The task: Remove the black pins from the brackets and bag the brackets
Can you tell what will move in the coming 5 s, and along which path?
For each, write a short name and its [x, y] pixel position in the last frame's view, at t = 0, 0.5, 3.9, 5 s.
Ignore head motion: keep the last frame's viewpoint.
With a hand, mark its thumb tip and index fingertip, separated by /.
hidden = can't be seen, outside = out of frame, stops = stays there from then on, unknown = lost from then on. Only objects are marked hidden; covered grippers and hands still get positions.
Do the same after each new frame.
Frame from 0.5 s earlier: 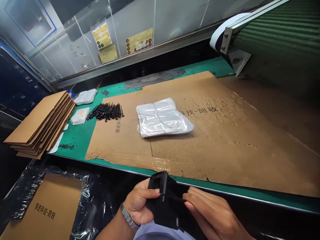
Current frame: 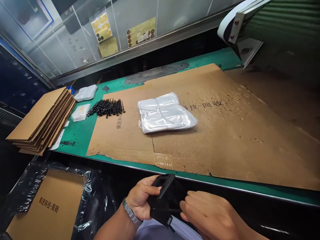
black plastic bracket: [167, 199] [163, 195] [167, 206] [152, 194]
long thin black stick: [177, 211] hidden hidden [241, 154]
left hand: [166, 191]/[168, 181] [164, 183]/[160, 168] [162, 185]/[157, 169] [160, 184]/[167, 189]

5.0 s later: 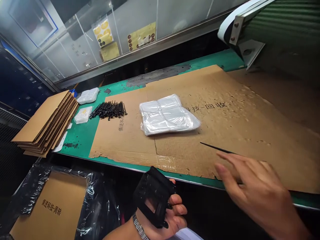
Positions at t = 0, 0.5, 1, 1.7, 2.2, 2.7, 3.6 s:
black plastic bracket: [154, 196] [176, 153] [172, 150] stops
clear plastic bag: hidden hidden [168, 111] [166, 116] [164, 133] [162, 155] [160, 163]
left hand: [163, 187]/[169, 193] [180, 198]/[179, 179] unknown
right hand: [217, 170]/[212, 157] [177, 143]/[173, 141] [152, 125]/[155, 124] [151, 110]/[156, 114] [151, 117]/[151, 123] unknown

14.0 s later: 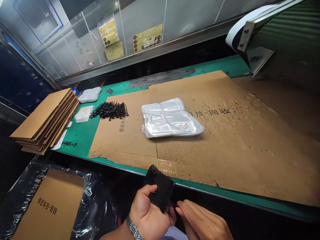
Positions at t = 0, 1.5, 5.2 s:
long thin black stick: [174, 205] [181, 210] [185, 206]
black plastic bracket: [159, 187] [167, 206] [166, 218]
left hand: [154, 185]/[162, 187] [165, 201]/[164, 197] [165, 205]/[168, 186]
right hand: [182, 204]/[177, 211] [189, 213]/[191, 230] [191, 211]/[195, 231]

